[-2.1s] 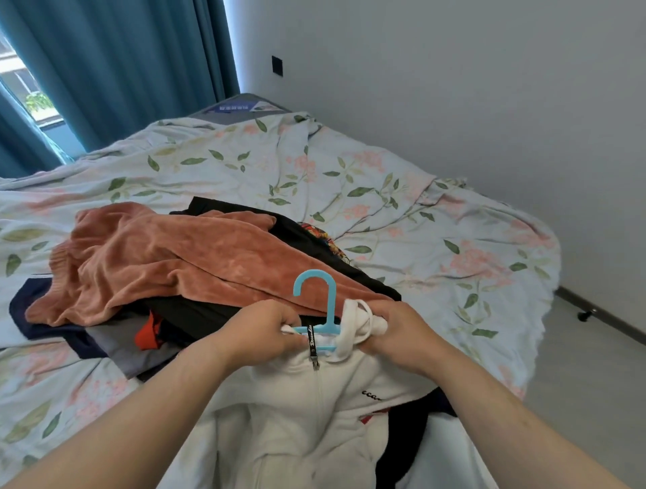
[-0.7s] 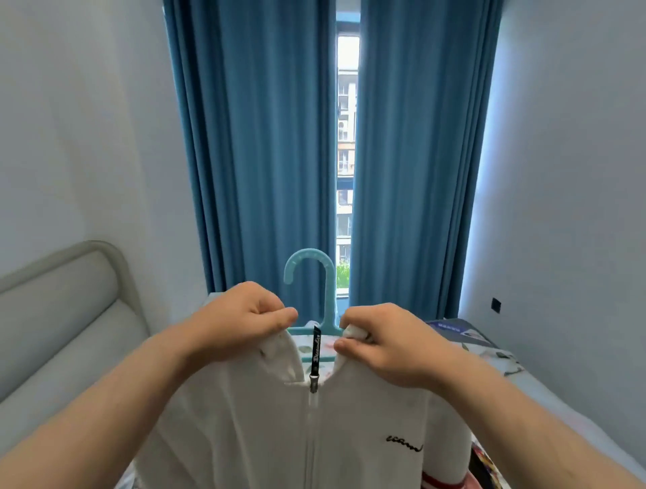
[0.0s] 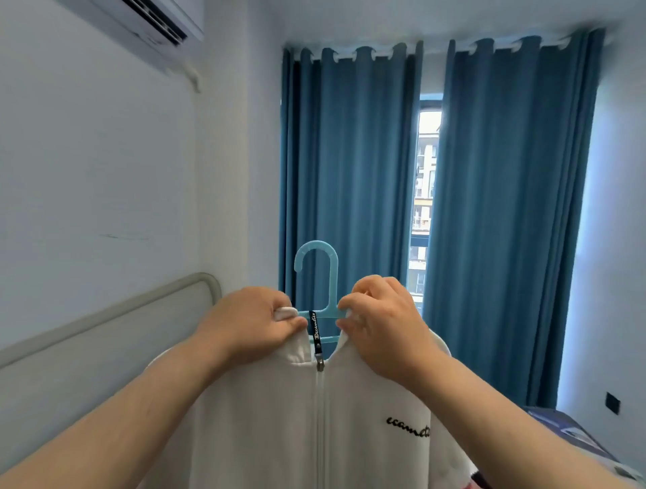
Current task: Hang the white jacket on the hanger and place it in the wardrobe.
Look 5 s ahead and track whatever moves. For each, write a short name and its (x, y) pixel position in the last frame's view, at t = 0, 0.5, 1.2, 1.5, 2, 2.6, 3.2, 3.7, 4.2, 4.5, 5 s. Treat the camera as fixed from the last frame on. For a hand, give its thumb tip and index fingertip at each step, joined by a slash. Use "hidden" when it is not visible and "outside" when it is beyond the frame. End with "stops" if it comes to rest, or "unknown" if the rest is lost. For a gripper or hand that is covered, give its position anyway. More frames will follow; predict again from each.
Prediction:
white zip-up jacket: (315, 423) (329, 428) (347, 474) outside outside hidden hidden hidden hidden hidden hidden
light blue plastic hanger: (332, 302) (344, 284) (337, 315) (288, 369) outside hidden hidden hidden hidden hidden hidden
left hand: (305, 315)/(273, 323) (315, 298)/(284, 307) (295, 339)/(255, 352) (240, 413)/(191, 430) outside unknown
right hand: (338, 319)/(343, 318) (337, 380)/(324, 375) (372, 340)/(367, 342) (326, 394)/(325, 389) outside unknown

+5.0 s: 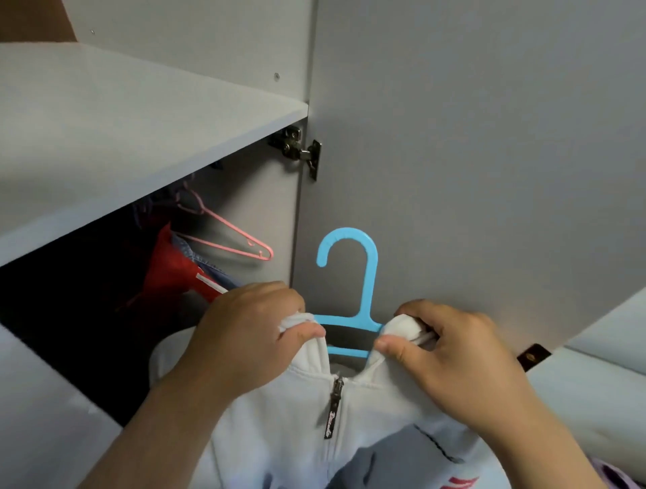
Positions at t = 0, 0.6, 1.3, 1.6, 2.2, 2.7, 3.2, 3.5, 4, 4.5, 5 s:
white zip-up jacket: (328, 423) (287, 389) (287, 446) (275, 434) (251, 385) (222, 335) (206, 318) (183, 314) (167, 333) (186, 334) (189, 337)
light blue plastic hanger: (364, 313) (300, 334) (270, 343) (255, 317) (204, 280) (188, 237) (153, 227) (116, 220) (81, 212) (82, 217) (95, 246)
left hand: (319, 322)/(291, 327) (269, 338)/(257, 343) (262, 382)/(236, 385) (251, 370)/(224, 370) (184, 303)/(184, 313) (95, 213)/(33, 183) (64, 224)/(46, 210) (66, 218)/(49, 206) (70, 223)/(44, 201) (62, 224)/(45, 204) (77, 231)/(39, 194)
right hand: (376, 344)/(388, 323) (307, 361)/(320, 327) (305, 403)/(306, 369) (294, 378)/(304, 356) (285, 335)/(294, 346) (252, 285)/(266, 300) (223, 267)/(238, 279) (186, 259)/(194, 265) (159, 292)/(165, 292) (162, 292)/(189, 303) (181, 301)/(163, 312)

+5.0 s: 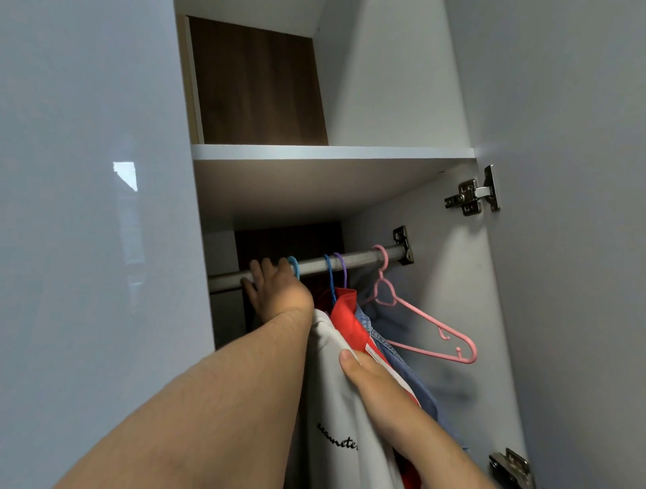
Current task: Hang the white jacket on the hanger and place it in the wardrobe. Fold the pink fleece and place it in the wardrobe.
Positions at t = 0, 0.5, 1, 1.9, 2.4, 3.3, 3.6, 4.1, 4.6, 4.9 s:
white zip-up jacket: (341, 413) (330, 435) (335, 480) outside outside hidden hidden hidden hidden hidden
left hand: (291, 283)/(281, 256) (373, 393)/(329, 354) outside outside outside unknown
right hand: (339, 351)/(322, 360) (414, 421)/(401, 417) (414, 479)/(435, 487) outside outside unknown

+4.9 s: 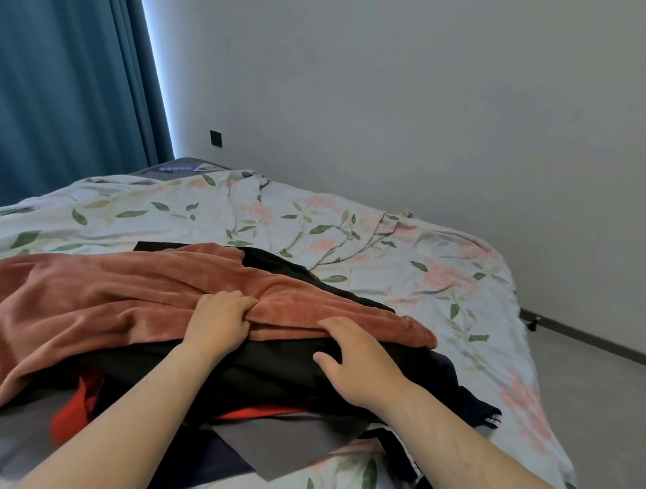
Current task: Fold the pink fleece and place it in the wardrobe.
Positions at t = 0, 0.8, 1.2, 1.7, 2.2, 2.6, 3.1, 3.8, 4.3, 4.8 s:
pink fleece pants: (187, 300) (166, 314) (177, 325) (283, 380) (380, 427) (353, 438) (370, 435) (421, 452) (413, 425) (426, 477)
left hand: (244, 320)/(257, 306) (189, 345)/(188, 301) (203, 309)/(226, 296) (455, 384)/(469, 362) outside/(341, 419) outside/(257, 461) outside outside outside outside/(432, 481)
right hand: (315, 350)/(317, 316) (357, 355)/(348, 364) (355, 370)/(349, 351) (449, 371)/(438, 370) (579, 467)/(583, 459) outside outside (486, 488)/outside (560, 478)/(564, 476) outside/(555, 488)

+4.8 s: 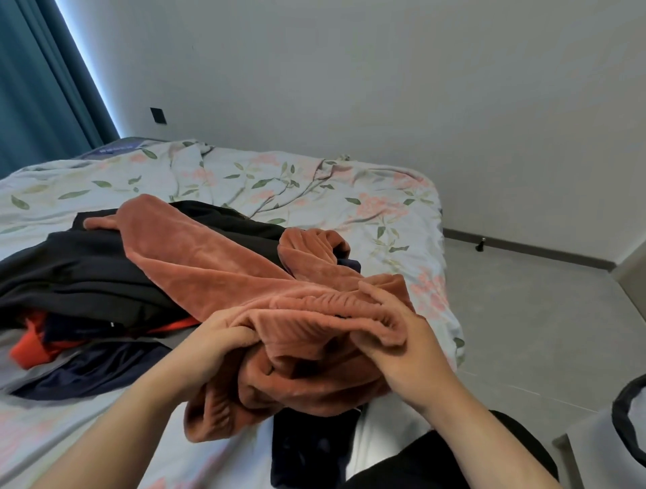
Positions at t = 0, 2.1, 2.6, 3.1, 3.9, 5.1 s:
pink fleece pants: (283, 313) outside outside outside outside outside
left hand: (262, 340)/(288, 315) outside unknown

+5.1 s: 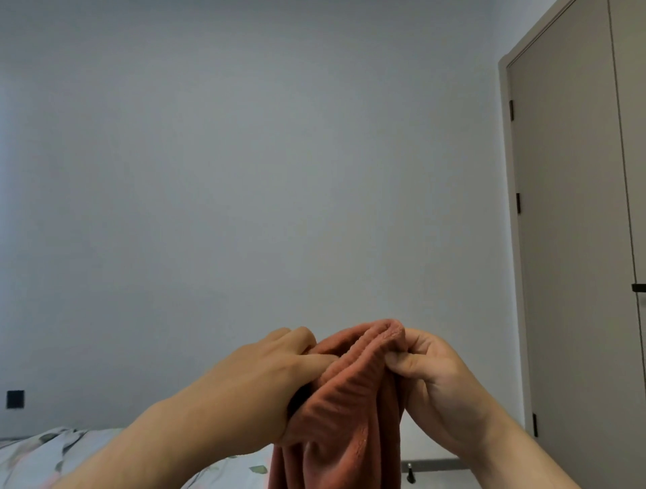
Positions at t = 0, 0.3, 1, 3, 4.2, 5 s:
pink fleece pants: (343, 413) (349, 425) (352, 428) outside outside outside
left hand: (321, 401)/(344, 376) (308, 435)/(307, 418) (316, 418)/(335, 394) outside outside outside
right hand: (369, 347)/(342, 338) (360, 365)/(332, 353) (386, 358)/(360, 348) (341, 314)/(349, 339) outside outside

